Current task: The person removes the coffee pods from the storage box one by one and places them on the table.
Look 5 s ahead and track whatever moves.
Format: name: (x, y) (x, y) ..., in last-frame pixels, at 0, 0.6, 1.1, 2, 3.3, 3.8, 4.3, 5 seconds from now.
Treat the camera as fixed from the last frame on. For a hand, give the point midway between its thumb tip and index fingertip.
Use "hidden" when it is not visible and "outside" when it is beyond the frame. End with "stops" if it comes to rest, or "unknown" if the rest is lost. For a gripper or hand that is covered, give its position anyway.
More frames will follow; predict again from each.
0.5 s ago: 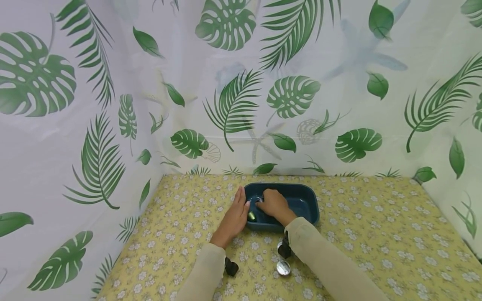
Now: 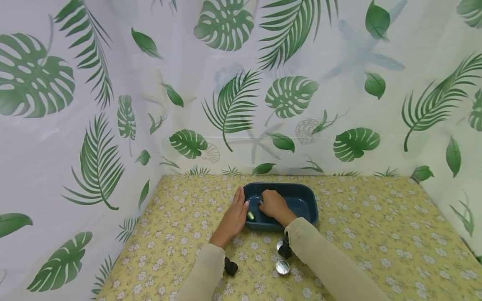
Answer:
dark coffee pod with silver lid: (261, 201) (263, 203) (266, 203) (271, 208) (282, 220) (289, 229) (298, 241) (302, 251)
right hand: (267, 202) (268, 200) (269, 199) (273, 203) (285, 215) (292, 223) (298, 235) (302, 244)

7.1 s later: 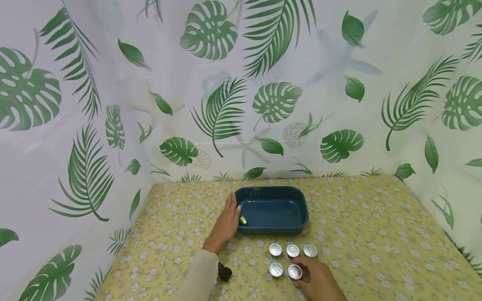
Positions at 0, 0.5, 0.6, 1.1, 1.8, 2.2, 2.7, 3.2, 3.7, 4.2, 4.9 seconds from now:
right hand: (295, 263) (303, 260) (303, 259) (301, 250) (288, 220) (280, 214) (272, 211) (264, 209) (258, 209) (254, 211) (249, 213)

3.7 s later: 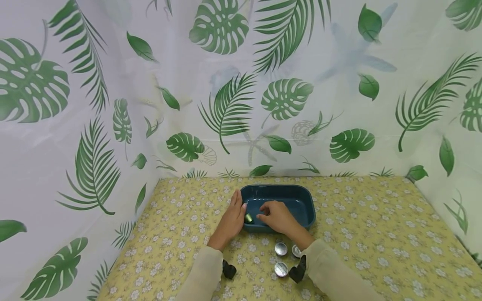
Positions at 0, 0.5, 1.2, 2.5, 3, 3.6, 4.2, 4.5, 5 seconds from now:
green coffee pod with silver lid: (249, 218) (249, 218) (249, 218) (249, 214) (253, 215) (260, 212) (263, 212) (267, 213) (275, 220)
right hand: (264, 208) (259, 209) (254, 211) (254, 215) (256, 209) (262, 206) (267, 206) (270, 208) (277, 214)

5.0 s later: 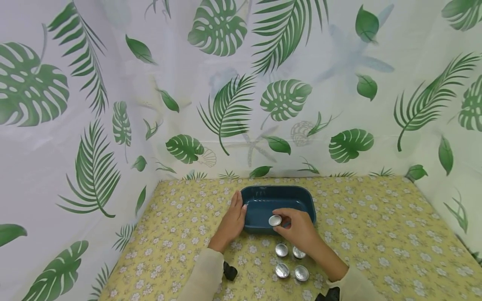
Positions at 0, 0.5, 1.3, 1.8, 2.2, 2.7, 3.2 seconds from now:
green coffee pod with silver lid: (276, 221) (295, 227) (311, 244) (317, 261) (320, 272) stops
right hand: (278, 214) (294, 221) (308, 236) (315, 253) (317, 262) (318, 267) (318, 267)

